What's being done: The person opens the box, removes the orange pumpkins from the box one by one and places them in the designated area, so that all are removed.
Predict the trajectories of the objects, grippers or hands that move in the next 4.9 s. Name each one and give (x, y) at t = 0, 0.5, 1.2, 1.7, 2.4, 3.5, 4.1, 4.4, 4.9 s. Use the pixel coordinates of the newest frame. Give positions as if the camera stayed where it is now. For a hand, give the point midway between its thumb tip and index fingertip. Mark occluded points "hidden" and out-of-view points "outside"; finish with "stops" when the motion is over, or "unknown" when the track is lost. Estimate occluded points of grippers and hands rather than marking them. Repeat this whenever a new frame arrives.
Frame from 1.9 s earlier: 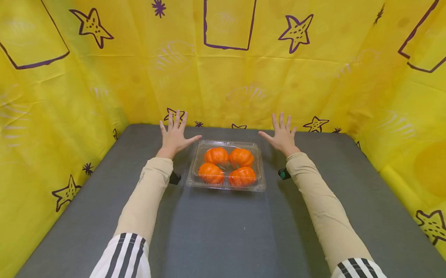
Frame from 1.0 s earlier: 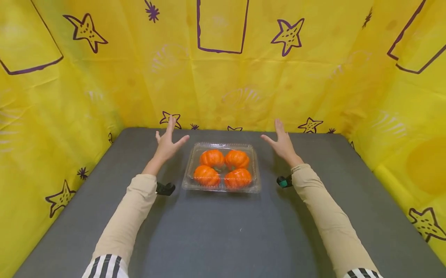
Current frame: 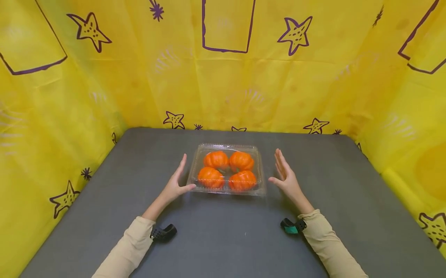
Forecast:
left hand: (188, 170) (191, 175) (194, 177) (194, 177) (193, 178) (192, 177) (190, 176) (191, 178) (194, 180)
right hand: (273, 165) (265, 176) (257, 181) (258, 179) (258, 179) (260, 178) (260, 177) (260, 176) (262, 171)

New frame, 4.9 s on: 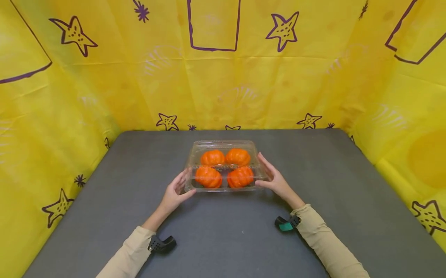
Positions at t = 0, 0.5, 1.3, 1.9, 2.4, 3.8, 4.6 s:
clear plastic clamshell box: (224, 166) (223, 164) (223, 157) (223, 155) (224, 157) (224, 161) (223, 162)
right hand: (256, 169) (257, 160) (254, 139) (251, 133) (249, 136) (255, 133) (256, 143)

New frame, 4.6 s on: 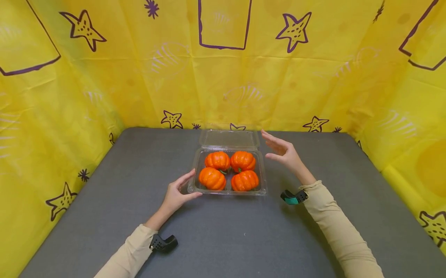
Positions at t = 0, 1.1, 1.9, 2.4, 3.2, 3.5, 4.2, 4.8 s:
right hand: (263, 145) (250, 178) (245, 183) (245, 182) (250, 176) (251, 176) (254, 176) (256, 176)

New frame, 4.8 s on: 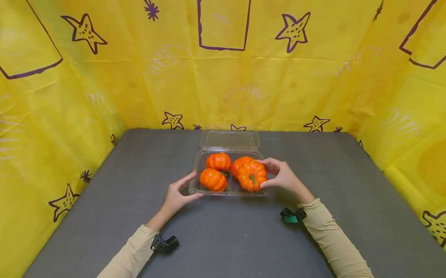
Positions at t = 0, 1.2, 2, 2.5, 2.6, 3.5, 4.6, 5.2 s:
small orange pumpkin: (252, 175) (261, 168) (275, 157) (282, 155) (283, 156) (286, 164) stops
right hand: (257, 176) (265, 167) (281, 154) (289, 153) (289, 154) (290, 162) (293, 160) (293, 150)

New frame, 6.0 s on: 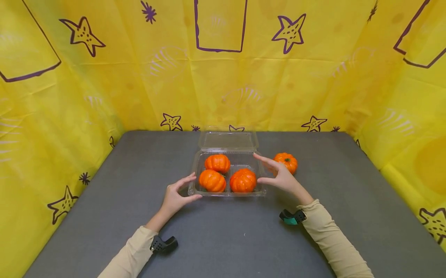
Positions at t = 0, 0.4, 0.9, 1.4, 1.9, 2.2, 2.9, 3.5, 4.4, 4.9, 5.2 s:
small orange pumpkin: (243, 181) (243, 181) (243, 181) (243, 181) (242, 180) (241, 179) (242, 177) (245, 175) (253, 173) (269, 164) (280, 158)
right hand: (255, 169) (248, 176) (244, 180) (244, 181) (244, 176) (242, 178) (245, 181) (248, 177) (255, 169) (274, 162) (285, 156)

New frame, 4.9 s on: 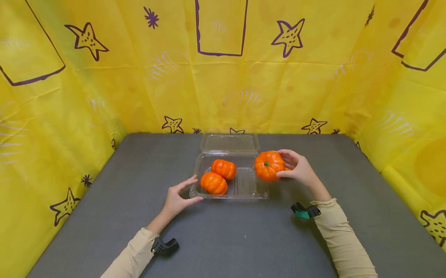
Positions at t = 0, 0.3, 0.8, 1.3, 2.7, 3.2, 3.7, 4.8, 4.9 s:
small orange pumpkin: (269, 166) (280, 159) (291, 154) (308, 153) (312, 166) stops
right hand: (274, 164) (286, 158) (297, 153) (315, 150) (318, 166) (321, 165) (324, 160) (281, 144) (275, 144)

